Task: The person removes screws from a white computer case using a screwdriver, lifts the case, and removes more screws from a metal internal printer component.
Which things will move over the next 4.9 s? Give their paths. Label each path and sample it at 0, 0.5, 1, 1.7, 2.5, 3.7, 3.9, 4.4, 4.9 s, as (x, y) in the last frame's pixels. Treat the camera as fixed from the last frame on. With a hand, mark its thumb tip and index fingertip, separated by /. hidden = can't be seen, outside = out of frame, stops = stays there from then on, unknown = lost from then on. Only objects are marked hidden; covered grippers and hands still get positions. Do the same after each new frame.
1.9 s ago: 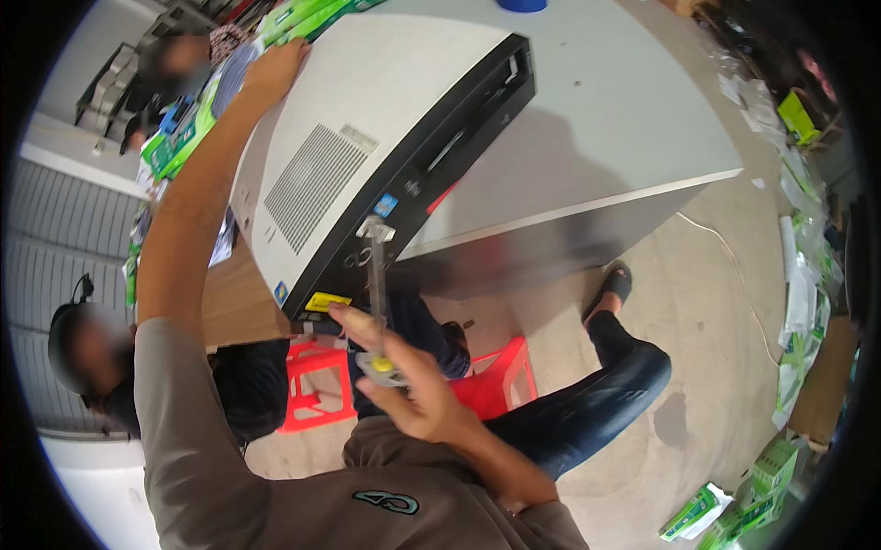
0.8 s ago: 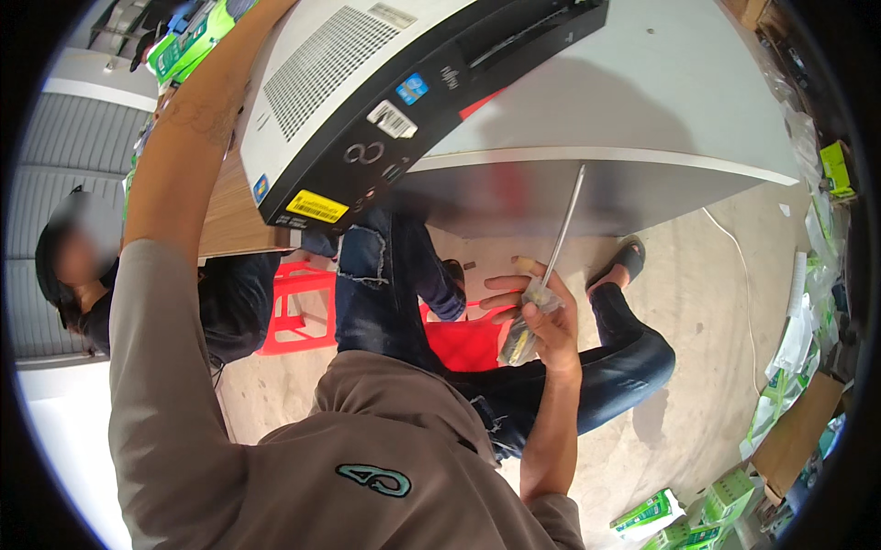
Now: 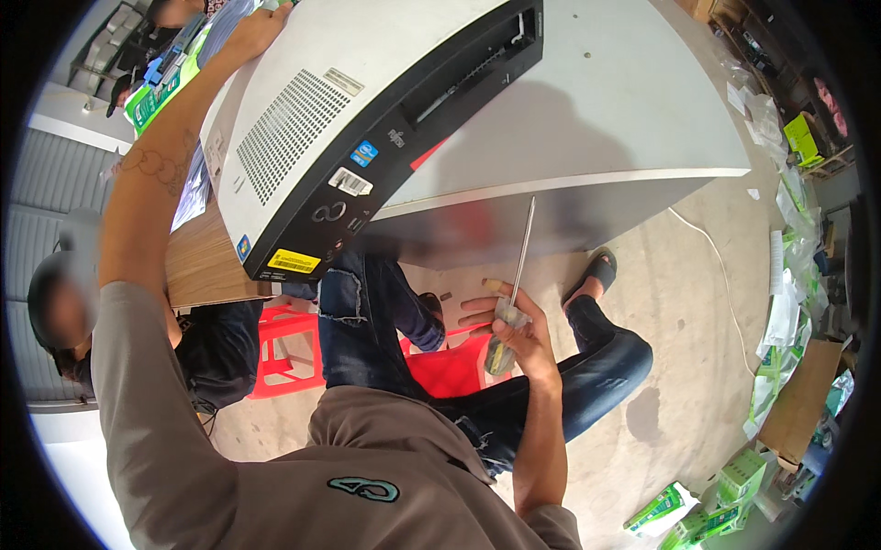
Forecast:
white desktop computer case: (358, 121) (389, 115) (415, 90) (383, 87) (366, 104) (397, 84) (389, 94) (390, 102) (390, 102)
screwdriver with plastic-wrapped yellow handle: (513, 300) (479, 320) (395, 281) (605, 177) (647, 37) (547, 369) (529, 375) (512, 404) (461, 415)
left hand: (284, 5)/(266, 20) (261, 40)/(262, 54) (260, 34)/(269, 26) (239, 117)/(239, 147) (266, 224)/(289, 225) (395, 123)/(425, 124) (396, 127)/(427, 124) (467, 385)/(480, 372) (412, 310)/(427, 298)
right hand: (498, 320)/(487, 283) (447, 355)/(440, 321) (329, 302)/(373, 245) (543, 217)/(581, 156) (615, 53)/(637, 47) (506, 346)/(525, 339) (485, 359)/(502, 353) (478, 382)/(497, 380) (412, 415)/(431, 393)

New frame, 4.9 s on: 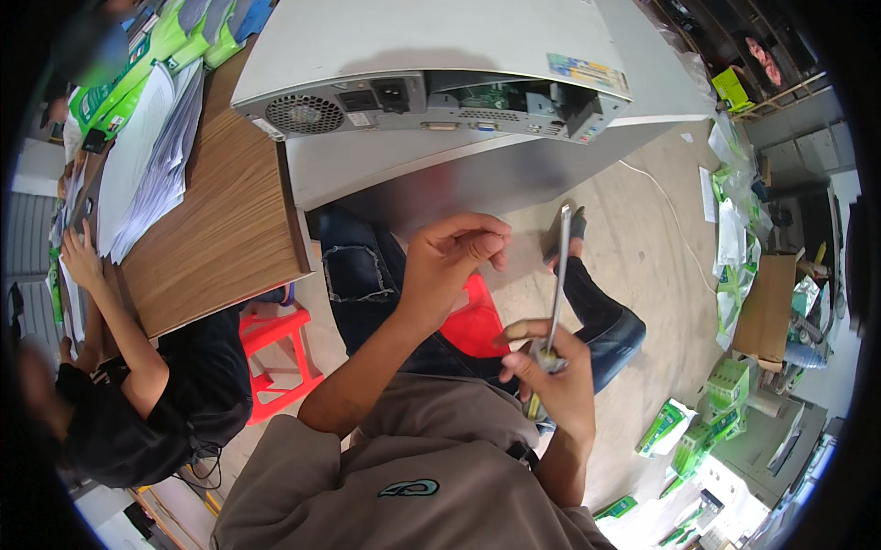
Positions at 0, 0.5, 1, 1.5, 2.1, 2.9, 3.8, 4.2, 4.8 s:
screwdriver with plastic-wrapped yellow handle: (552, 337) (505, 349) (499, 359) (567, 361) (617, 338) (626, 336) (631, 344) (634, 361) (645, 296)
left hand: (498, 245)/(506, 232) (445, 237)/(463, 222) (419, 264)/(449, 245) (481, 299)/(491, 277) (545, 358)/(554, 334) (541, 348)/(549, 329) (557, 373)/(565, 361) (549, 370)/(552, 358) (583, 298)/(590, 298)
right hand: (507, 354)/(513, 330) (465, 376)/(469, 349) (461, 382)/(462, 355) (501, 377)/(510, 350) (553, 342)/(571, 323) (552, 339)/(573, 322) (572, 366)/(598, 340) (557, 360)/(591, 334) (580, 327)/(594, 294)

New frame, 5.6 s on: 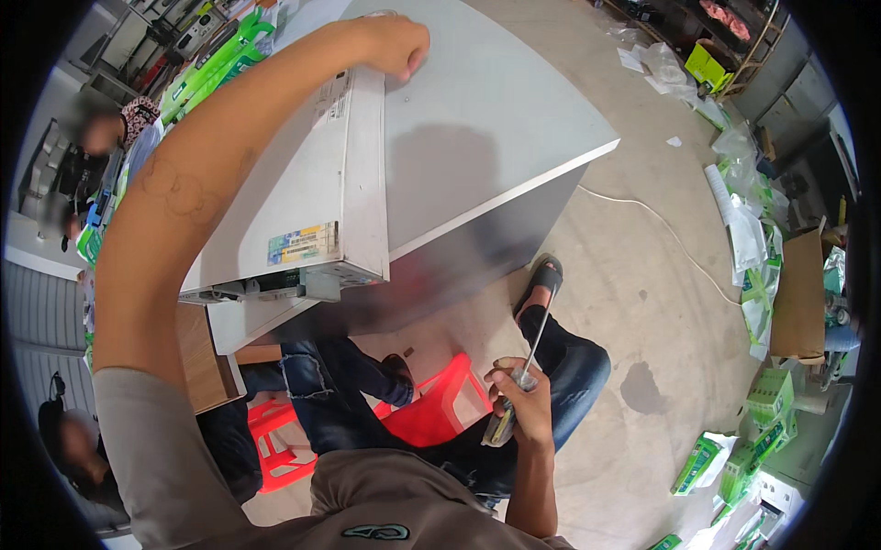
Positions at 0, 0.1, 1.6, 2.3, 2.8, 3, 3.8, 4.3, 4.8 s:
screwdriver with plastic-wrapped yellow handle: (524, 371) (524, 371) (369, 509) (381, 511) (383, 436) (384, 419) (383, 405) (366, 404) (384, 385)
small metal screw: hidden hidden (222, 460) (263, 446) (364, 301) (365, 287) (371, 268) (374, 262) (408, 242)
left hand: (399, 85)/(399, 76) (402, 72)/(399, 64) (214, 466)/(226, 450) (254, 459)/(276, 452) (344, 323)/(377, 309) (350, 315)/(380, 291) (357, 300)/(390, 277) (361, 334)/(396, 329) (349, 345)/(372, 326)
right hand: (494, 375)/(495, 366) (498, 373)/(498, 365) (336, 523)/(331, 503) (348, 521)/(347, 502) (351, 439)/(351, 426) (354, 422)/(355, 418) (352, 407)/(353, 408) (335, 410)/(334, 402) (338, 455)/(371, 420)

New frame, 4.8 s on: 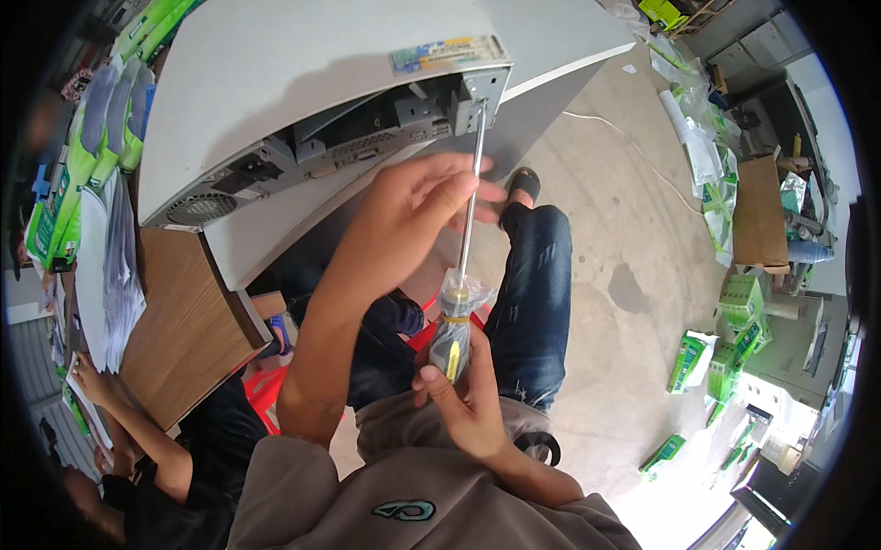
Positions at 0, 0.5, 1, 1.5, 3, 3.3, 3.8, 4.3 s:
screwdriver with plastic-wrapped yellow handle: (463, 268) (455, 264) (438, 279) (437, 278) (566, 234) (578, 241) (571, 245) (593, 246)
small metal screw: (483, 103) (474, 104) (460, 118) (462, 116) (534, 74) (539, 71) (534, 71) (542, 71)
left hand: (479, 187)/(485, 173) outside (565, 54)/(532, 66) (416, 143)/(503, 92) (529, 67)/(581, 53) (541, 73)/(579, 50) (538, 85)/(566, 47) (536, 85)/(563, 51)
right hand: (423, 373)/(448, 318) (419, 368)/(447, 313) (406, 379)/(442, 325) (407, 382)/(443, 330) (624, 337)/(589, 308) (599, 332)/(622, 319) (625, 308)/(584, 291) (625, 334)/(638, 311)

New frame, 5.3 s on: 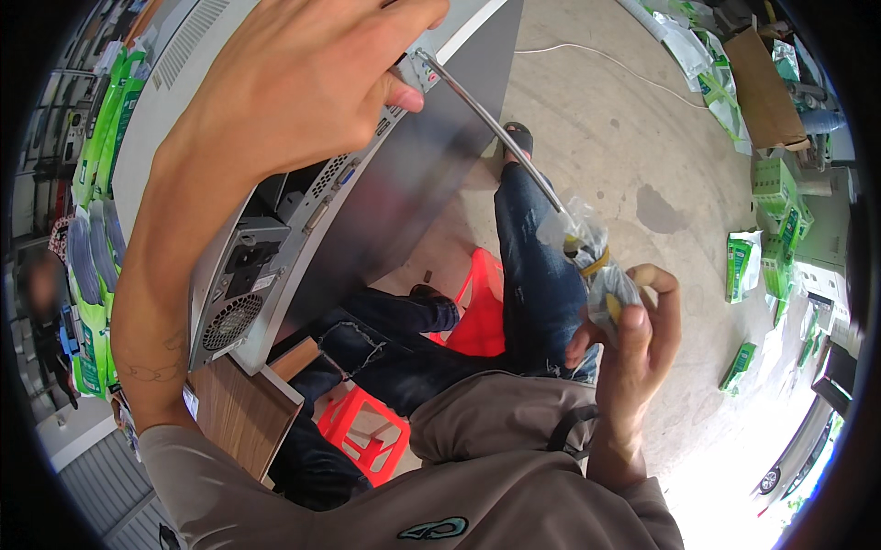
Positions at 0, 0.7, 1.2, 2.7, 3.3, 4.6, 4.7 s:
screwdriver with plastic-wrapped yellow handle: (562, 213) (573, 220) (590, 207) (573, 221) (572, 147) (554, 109) (555, 110)
left hand: (398, 70)/(428, 15) (405, 71)/(428, 15) (408, 84)/(421, 19) (421, 98)/(429, 17) (390, 91)/outside outside outside
right hand: (625, 310)/(634, 274) (656, 320)/(657, 271) (684, 325)/(684, 266) (662, 297)/(638, 259) (646, 204)/(639, 184) (622, 162)/(633, 143) (623, 162)/(635, 144)

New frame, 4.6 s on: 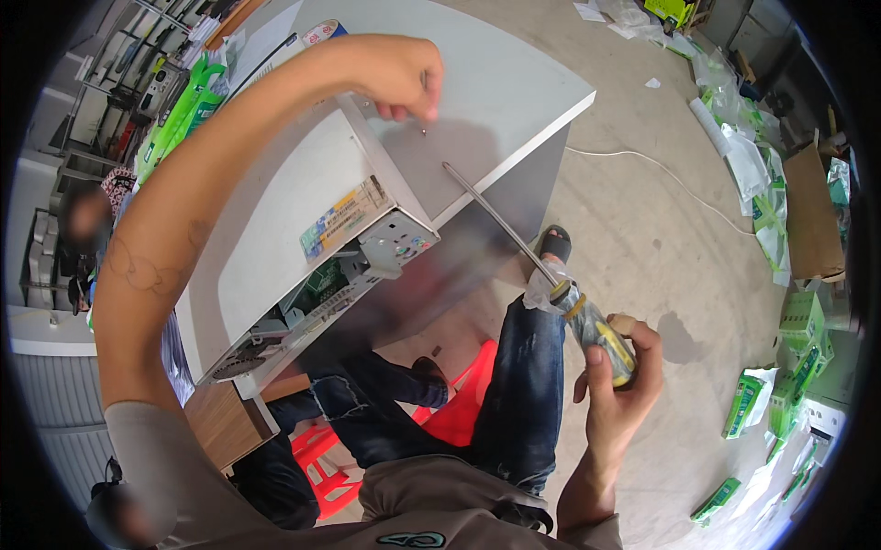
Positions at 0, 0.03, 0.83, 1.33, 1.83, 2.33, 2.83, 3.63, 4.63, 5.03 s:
screwdriver with plastic-wrapped yellow handle: (548, 278) (549, 278) (577, 313) (607, 422) (595, 449) (592, 462) (583, 466) (588, 484) (525, 449) (533, 411)
small metal screw: hidden hidden (441, 101) (316, 367) (294, 474) (308, 504) (352, 525) (379, 526) (493, 408) (528, 281)
left hand: (417, 118)/(418, 103) (412, 112)/(413, 98) (431, 108)/(431, 104) (246, 417)/(371, 319) (215, 480)/(352, 441) (252, 524)/(335, 448) outside/(357, 515) (379, 523)/(375, 532) (404, 514)/(420, 500) (368, 293)/(379, 229)
right hand: (592, 345)/(616, 325) (593, 345)/(617, 326) (628, 388)/(630, 361) (643, 513)/(634, 463) (610, 549)/(627, 488) outside/(630, 500) (605, 541)/(620, 491) outside/(633, 514) (504, 507)/(533, 459) (517, 476)/(542, 437)

